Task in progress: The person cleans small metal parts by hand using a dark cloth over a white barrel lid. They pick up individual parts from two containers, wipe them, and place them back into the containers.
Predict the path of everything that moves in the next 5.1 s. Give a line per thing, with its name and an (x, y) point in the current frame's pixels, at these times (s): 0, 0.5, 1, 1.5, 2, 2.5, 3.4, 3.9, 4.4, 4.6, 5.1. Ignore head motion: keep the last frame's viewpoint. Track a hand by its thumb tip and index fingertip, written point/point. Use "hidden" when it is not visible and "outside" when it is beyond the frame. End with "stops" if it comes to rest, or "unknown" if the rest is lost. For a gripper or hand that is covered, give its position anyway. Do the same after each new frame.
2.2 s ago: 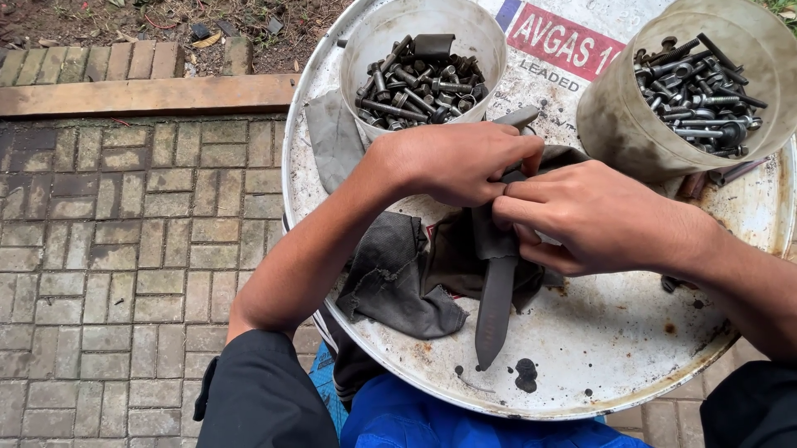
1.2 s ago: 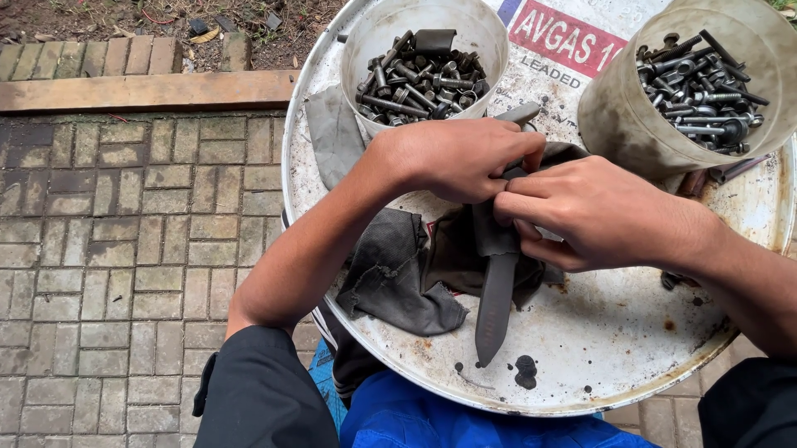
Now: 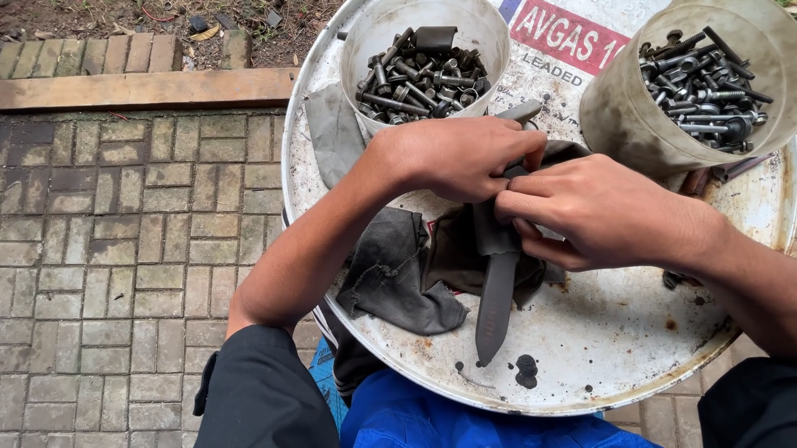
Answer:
small steel bolt: hidden hidden hidden hidden (530, 189) (532, 187) (526, 193) (526, 190) (516, 173) (534, 177) (572, 186)
knife wrapped in sandpaper: (499, 264) (500, 264) (501, 263) (503, 261) (504, 260) (505, 262) (503, 262) (503, 263) (508, 259) (509, 260) (527, 264)
left hand: (510, 188)/(524, 175) (510, 187)/(524, 174) (511, 188)/(522, 175) (514, 183)/(514, 174) (515, 181)/(526, 171) (524, 183)/(528, 171) (510, 176)/(519, 168) (514, 173)/(526, 164) (498, 171)/(525, 159) (498, 175)/(525, 161) (563, 175)/(550, 171)
right hand: (520, 227)/(521, 221) (520, 227)/(521, 221) (519, 221)/(518, 218) (525, 212)/(522, 208) (539, 198)/(536, 190) (546, 195)/(546, 190) (546, 204)/(528, 189) (529, 191)/(525, 190) (519, 185)/(509, 166) (522, 189)/(524, 171) (568, 190)/(571, 178)

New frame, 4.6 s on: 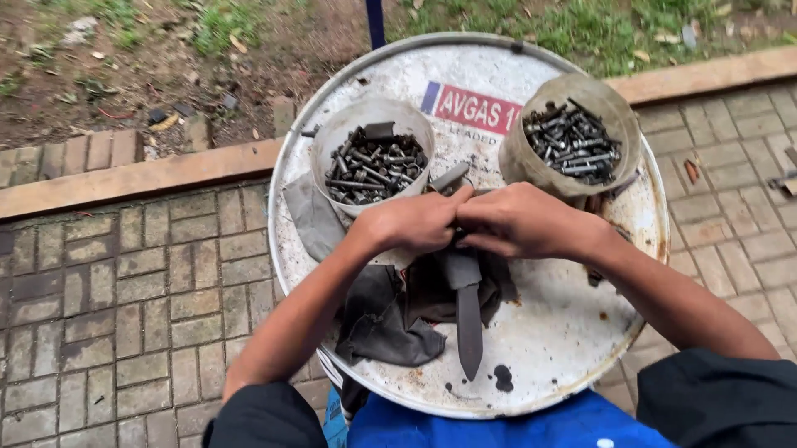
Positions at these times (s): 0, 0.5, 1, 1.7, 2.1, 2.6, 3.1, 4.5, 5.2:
small steel bolt: (469, 225) (501, 224) (509, 203) (469, 275) (482, 261) (456, 251) (464, 252) (467, 266) (470, 255)
knife wrapped in sandpaper: (466, 290) (482, 290) (471, 286) (463, 292) stops
left hand: (444, 227)/(463, 212) (493, 217)/(485, 213) (503, 219)/(489, 212) (497, 221)/(488, 211) (498, 230)/(492, 219) (485, 226)/(488, 216) (484, 227)/(479, 219) (491, 226)/(480, 216) (492, 227)/(481, 220)
right hand: (462, 236)/(461, 223) (499, 227)/(499, 219) (505, 207)/(510, 201) (470, 264)/(470, 260) (481, 264)/(481, 257) (456, 253)/(453, 245) (478, 246)/(458, 245) (464, 264)/(464, 263) (472, 257)/(459, 245)

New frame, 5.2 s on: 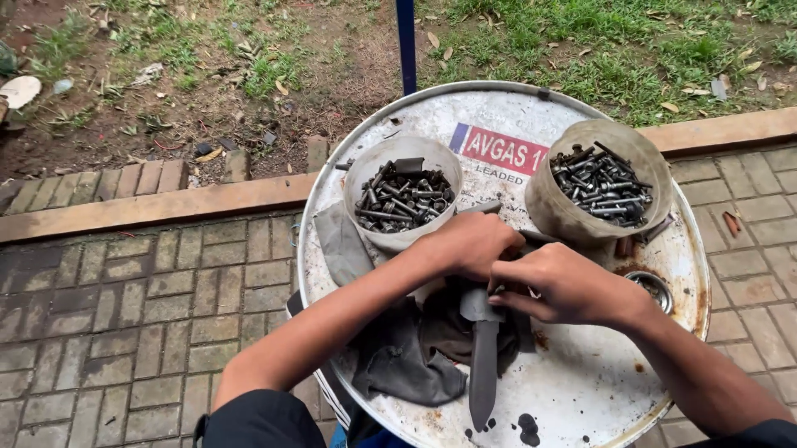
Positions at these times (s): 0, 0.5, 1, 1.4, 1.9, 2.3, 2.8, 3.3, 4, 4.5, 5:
small steel bolt: (496, 291) (480, 295) (485, 289) (489, 304) (490, 292) (489, 307) (503, 242) hidden hidden hidden hidden
short bolt with round head: hidden hidden hidden hidden hidden hidden hidden hidden (573, 161) (574, 148) (503, 269)
left hand: (518, 265)/(507, 257) (501, 259)/(492, 259) (513, 265)/(496, 256) (518, 266)/(504, 257) (518, 264)/(502, 257) (516, 263)/(502, 255) (524, 264)/(500, 253) (522, 264)/(498, 256) (522, 265)/(499, 257) (521, 266)/(498, 258) (512, 268)/(506, 257)
right hand: (498, 293)/(485, 280) (481, 303)/(479, 289) (491, 294)/(486, 286) (487, 310)/(491, 303) (491, 299)/(487, 290) (491, 309)/(479, 303) (503, 245)/(506, 238) (555, 173)/(551, 155) (548, 164)/(569, 146) (554, 153)/(577, 134) (500, 284)/(492, 263)

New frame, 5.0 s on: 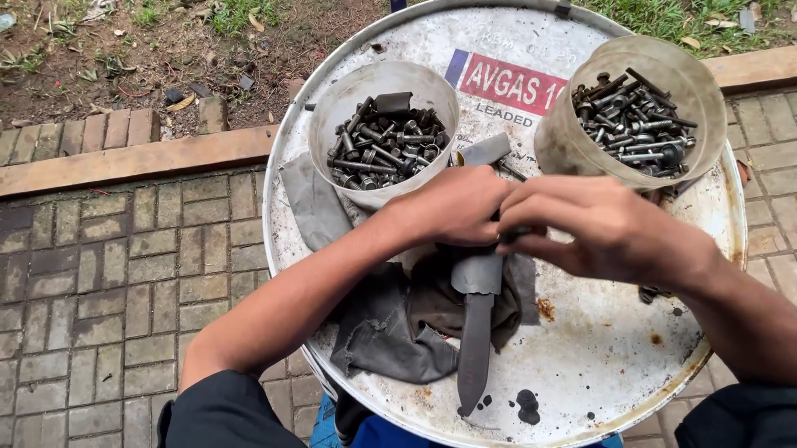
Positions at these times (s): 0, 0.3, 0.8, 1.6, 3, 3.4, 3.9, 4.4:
short bolt with round head: (511, 234) (484, 271) (488, 270) (485, 268) (481, 257) (483, 267) stops
right hand: (506, 253)/(497, 227) (485, 280)/(477, 260) (485, 291)/(494, 267) (487, 283)/(486, 268) (490, 260)/(483, 251) (481, 280)/(484, 267) (482, 268)/(493, 256) (485, 263)/(471, 249)

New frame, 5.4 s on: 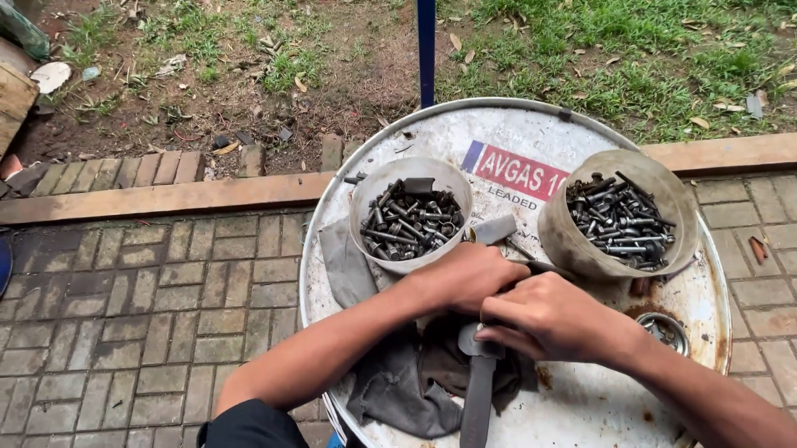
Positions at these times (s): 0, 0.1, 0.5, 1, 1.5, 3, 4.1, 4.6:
right hand: (486, 327)/(480, 316) (477, 332)/(502, 324) (480, 344)/(503, 332) (484, 345)/(504, 337) (507, 331)/(495, 329) (494, 336)/(503, 334) (491, 345)/(492, 337) (488, 349)/(495, 339)

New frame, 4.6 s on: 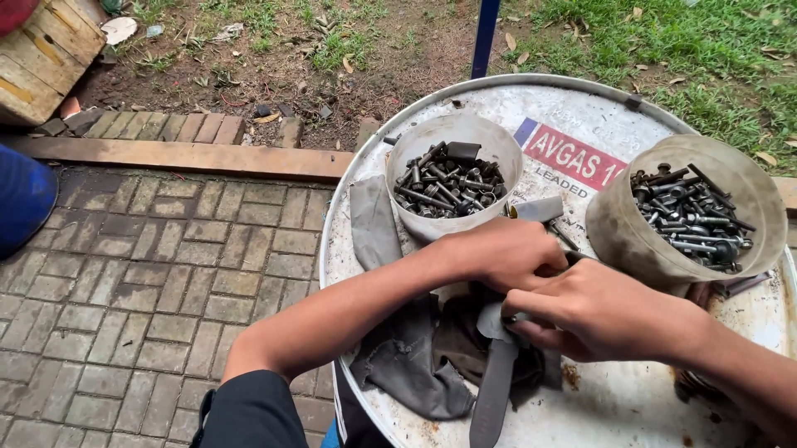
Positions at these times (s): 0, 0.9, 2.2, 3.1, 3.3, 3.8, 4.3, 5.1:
short bolt with round head: (514, 319) (517, 313) (518, 314) (523, 305) (521, 332) (524, 311) (523, 309) (521, 335)
left hand: (556, 281)/(535, 279) (561, 286)/(537, 281) (575, 279)/(533, 278) (545, 278)/(531, 279) (567, 280)/(534, 279) (563, 279)/(533, 279) (545, 279)/(532, 281) (572, 281)/(531, 276)
right hand: (517, 328)/(527, 320) (526, 319)/(529, 309) (525, 318)/(530, 314) (529, 314)/(534, 303) (528, 336)/(543, 330) (523, 319)/(530, 310) (524, 317)/(537, 312) (532, 339)/(546, 336)

